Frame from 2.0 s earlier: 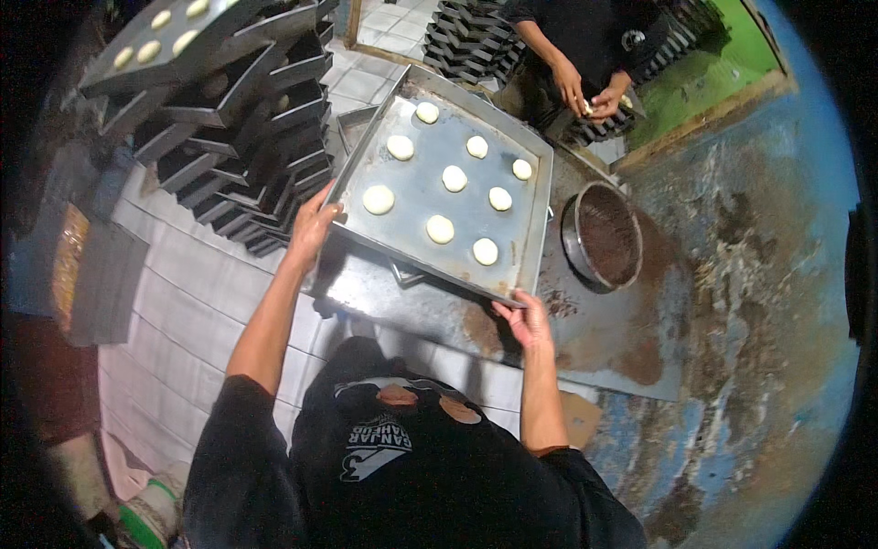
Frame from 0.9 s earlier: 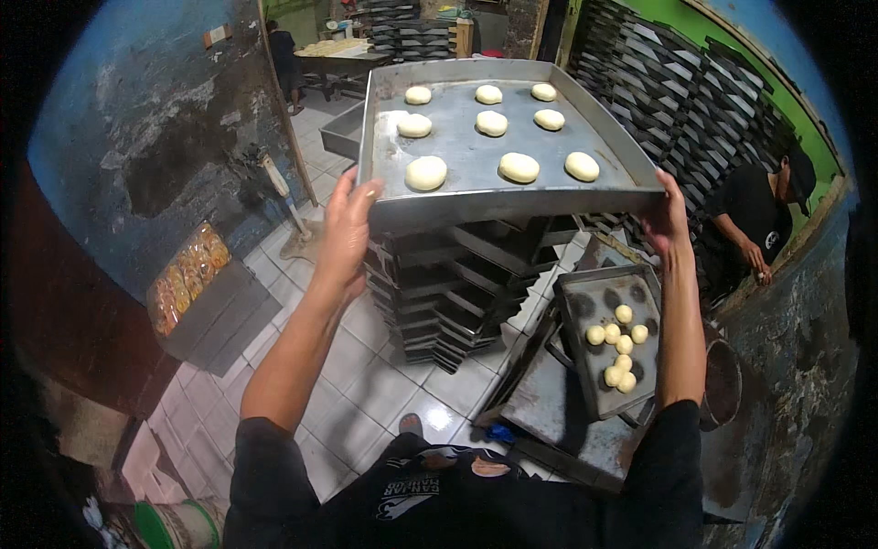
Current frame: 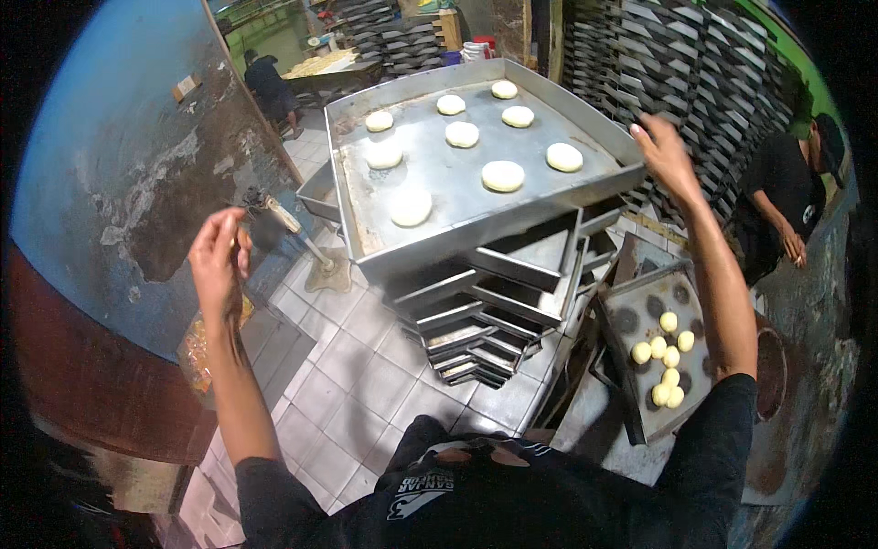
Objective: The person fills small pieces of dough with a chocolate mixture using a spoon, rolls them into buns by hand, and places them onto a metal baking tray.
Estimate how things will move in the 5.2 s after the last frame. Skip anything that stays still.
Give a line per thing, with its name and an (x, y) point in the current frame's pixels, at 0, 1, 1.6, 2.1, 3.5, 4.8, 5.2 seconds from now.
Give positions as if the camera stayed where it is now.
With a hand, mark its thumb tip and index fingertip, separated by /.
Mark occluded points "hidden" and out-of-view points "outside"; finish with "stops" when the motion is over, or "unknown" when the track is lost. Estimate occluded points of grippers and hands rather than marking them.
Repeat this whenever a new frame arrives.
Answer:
pale dough ball: hidden hidden hidden hidden hidden (725, 411) (738, 449)
left hand: (228, 215)/(242, 213) (269, 110)/(279, 110) (306, 388)/(304, 387) (501, 431)/(517, 414) (790, 478)/(798, 470) (726, 393)/(722, 402) (740, 429)/(729, 428)
right hand: (631, 124)/(634, 122) (329, 111)/(334, 91) (449, 485)/(458, 483) (529, 513)/(533, 508) (746, 479)/(746, 472) (728, 415)/(729, 407) (749, 445)/(751, 437)

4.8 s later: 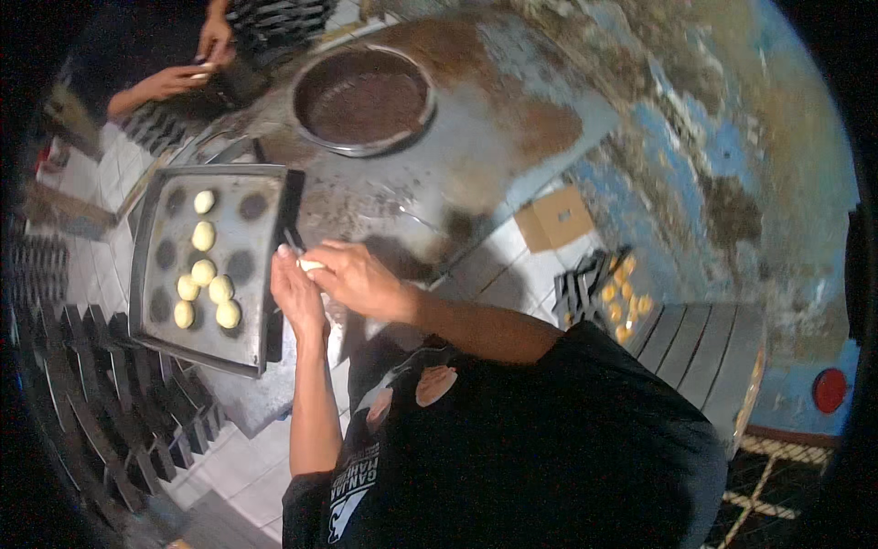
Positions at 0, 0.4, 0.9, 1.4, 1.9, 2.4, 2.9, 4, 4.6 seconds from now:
small metal spoon: hidden hidden (411, 230) (390, 194) (365, 152) hidden hidden hidden hidden
pale dough ball: (310, 265) (425, 235) (366, 250) (327, 181) (352, 154) (404, 210) (425, 235) (325, 276) (289, 242)
left hand: (281, 250)/(301, 253) (387, 228)/(392, 222) (399, 253)/(350, 227) (345, 172)/(325, 160) (357, 154)/(331, 150) (431, 215)/(401, 195) (453, 216)/(431, 207) (292, 284)/(293, 264) (268, 351)/(256, 342)
right hand: (310, 274)/(304, 259) (442, 217)/(435, 199) (412, 240)/(413, 234) (398, 125)/(402, 128) (386, 171)/(376, 158) (425, 199)/(405, 174) (448, 218)/(437, 196) (298, 260)/(296, 269) (251, 208)/(244, 179)

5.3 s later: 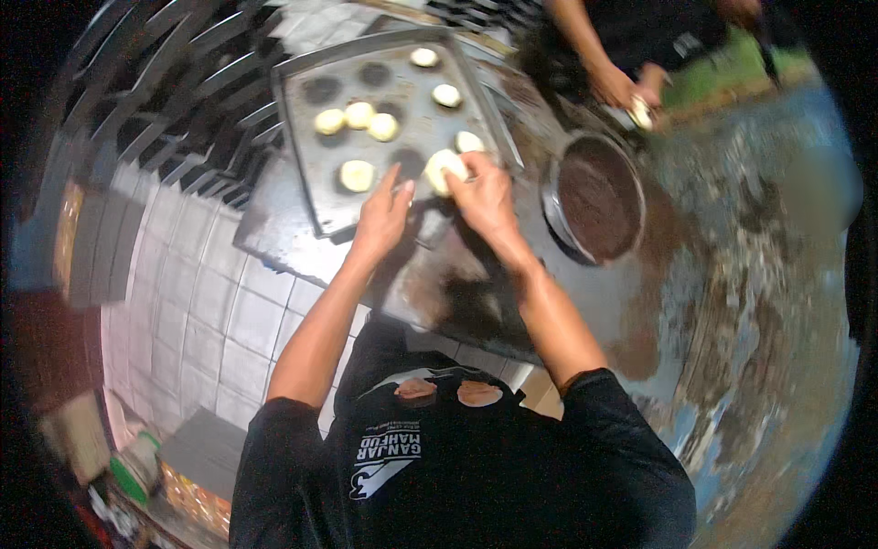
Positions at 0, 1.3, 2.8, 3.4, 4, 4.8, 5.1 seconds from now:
small metal spoon: hidden (535, 252) (577, 224) (555, 218) hidden hidden hidden
pale dough ball: (444, 172) (485, 267) (532, 206) (550, 214) (547, 271) (567, 348) (553, 359)
left hand: (405, 187)/(400, 174) (489, 285)/(482, 253) (531, 224)/(523, 197) (550, 225)/(538, 204) (548, 291)/(545, 256) (565, 341)/(563, 323) (552, 340)/(544, 301)
right hand: (441, 173)/(451, 163) (533, 271)/(530, 266) (583, 231)/(577, 235) (561, 249)/(561, 233) (551, 271)/(558, 243) (560, 337)/(582, 297) (552, 341)/(559, 295)

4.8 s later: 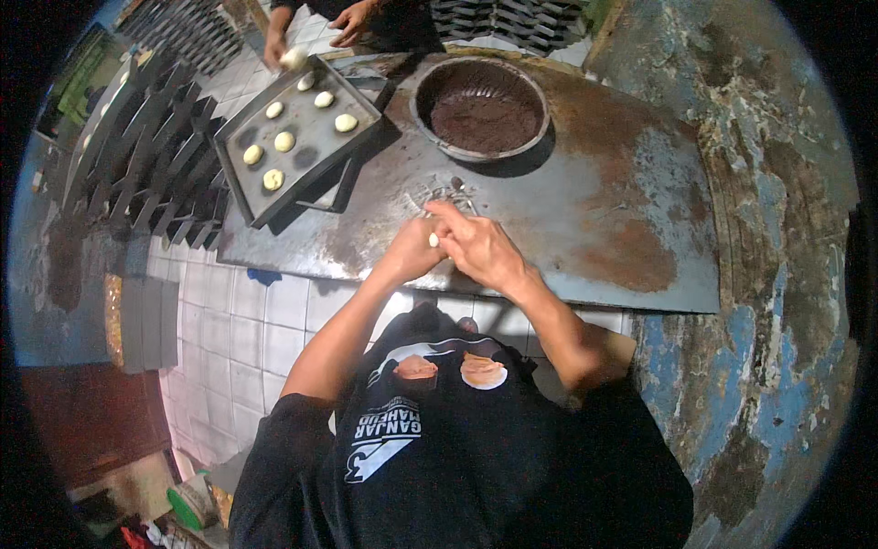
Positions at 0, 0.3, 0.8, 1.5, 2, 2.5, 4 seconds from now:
small metal spoon: hidden hidden (464, 199) (464, 199) (464, 199) (464, 199) (415, 236)
pale dough ball: (434, 239) (398, 246) (279, 196) (244, 137) stops
pale dough ball: (252, 154) (252, 154) (252, 154) (252, 154) (265, 162) (351, 220) (343, 184)
left hand: (453, 241)/(455, 228) (414, 236)/(411, 208) (292, 190)/(306, 175) (233, 267)/(235, 261) (249, 220)/(254, 217) (339, 204)/(360, 212) (360, 205)/(350, 189)
right hand: (445, 239)/(449, 189) (413, 236)/(409, 192) (303, 194)/(304, 194) (256, 141)/(253, 130) (281, 162)/(289, 152) (357, 224)/(363, 216) (430, 252)/(428, 255)

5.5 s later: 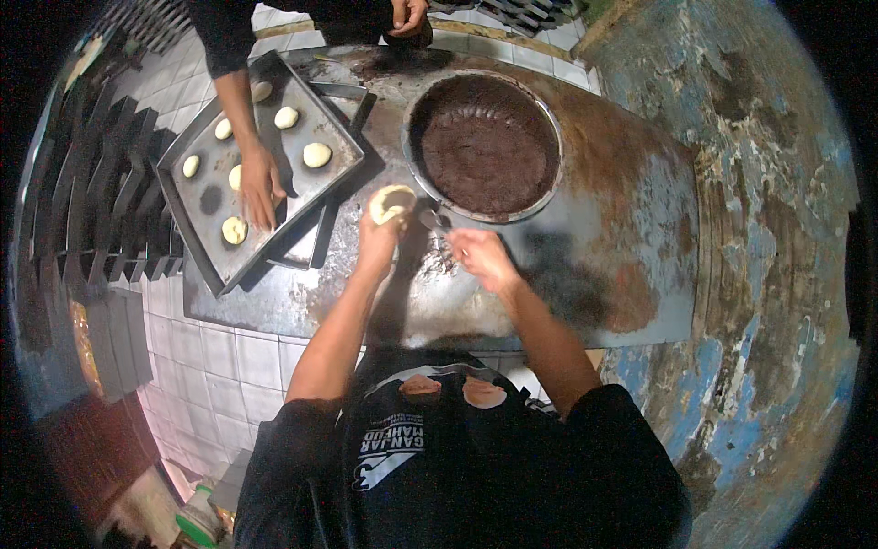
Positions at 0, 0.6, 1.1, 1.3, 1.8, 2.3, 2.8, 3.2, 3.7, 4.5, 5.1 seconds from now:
small metal spoon: (442, 228) (457, 293) (457, 293) (457, 293) (457, 293) (457, 293) (457, 293) (457, 293) (457, 293) (446, 269) (451, 177)
pale dough ball: (392, 205) (438, 266) (444, 344) (417, 352) (295, 330) (213, 200) (206, 201) stops
pale dough ball: (235, 229) (235, 229) (235, 229) (235, 229) (235, 229) (235, 229) (235, 229) (270, 268) (401, 328) (382, 266) (375, 194)
left hand: (401, 215)/(396, 194) (462, 275)/(456, 254) (467, 327)/(468, 295) (434, 331)/(432, 300) (278, 299)/(306, 265) (213, 304)/(203, 288) (210, 327)/(209, 311) (250, 284)/(258, 270) (376, 300)/(400, 301) (402, 280)/(396, 247) (397, 201)/(388, 180)
right hand: (450, 241)/(444, 244) (471, 268)/(471, 236) (459, 319)/(452, 304) (448, 315)/(451, 279) (304, 319)/(296, 295) (225, 203)/(224, 183) (219, 187)/(224, 179) (266, 267)/(269, 251) (405, 328)/(406, 308) (449, 274)/(451, 273) (464, 191)/(458, 195)

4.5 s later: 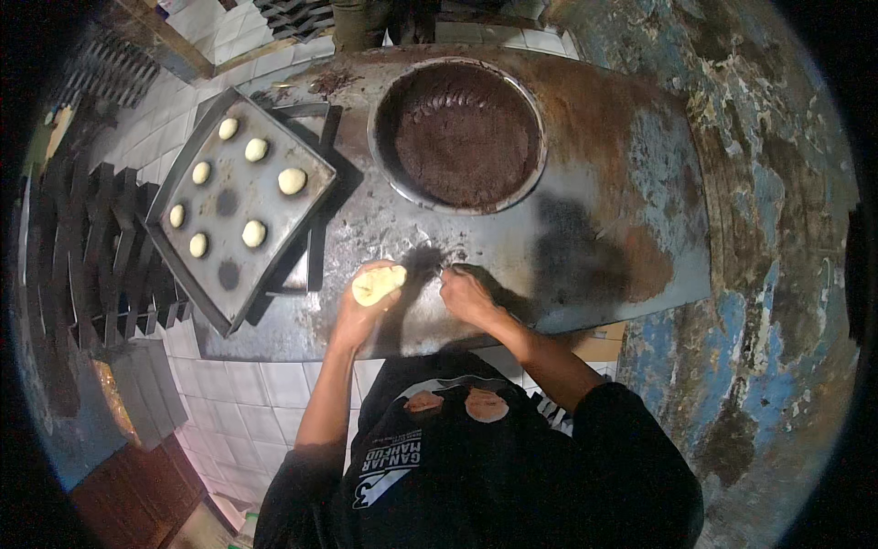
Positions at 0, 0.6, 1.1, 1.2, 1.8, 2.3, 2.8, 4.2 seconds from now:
small metal spoon: (446, 270) (430, 179) (431, 260) hidden hidden hidden hidden hidden
pale dough ball: (377, 284) (356, 212) (375, 222) (388, 232) (447, 308) (390, 355) (278, 343) (254, 265)
left hand: (399, 295)/(388, 261) (379, 216)/(367, 195) (391, 225)/(382, 212) (401, 243)/(397, 226) (472, 308)/(473, 298) (386, 362)/(399, 330) (239, 344)/(250, 311) (270, 306)/(253, 296)
right hand: (450, 275)/(453, 273) (446, 190)/(442, 195) (445, 274)/(441, 256) (452, 272)/(451, 252) (477, 318)/(479, 291) (405, 373)/(399, 356) (249, 341)/(251, 338) (217, 248)/(221, 226)

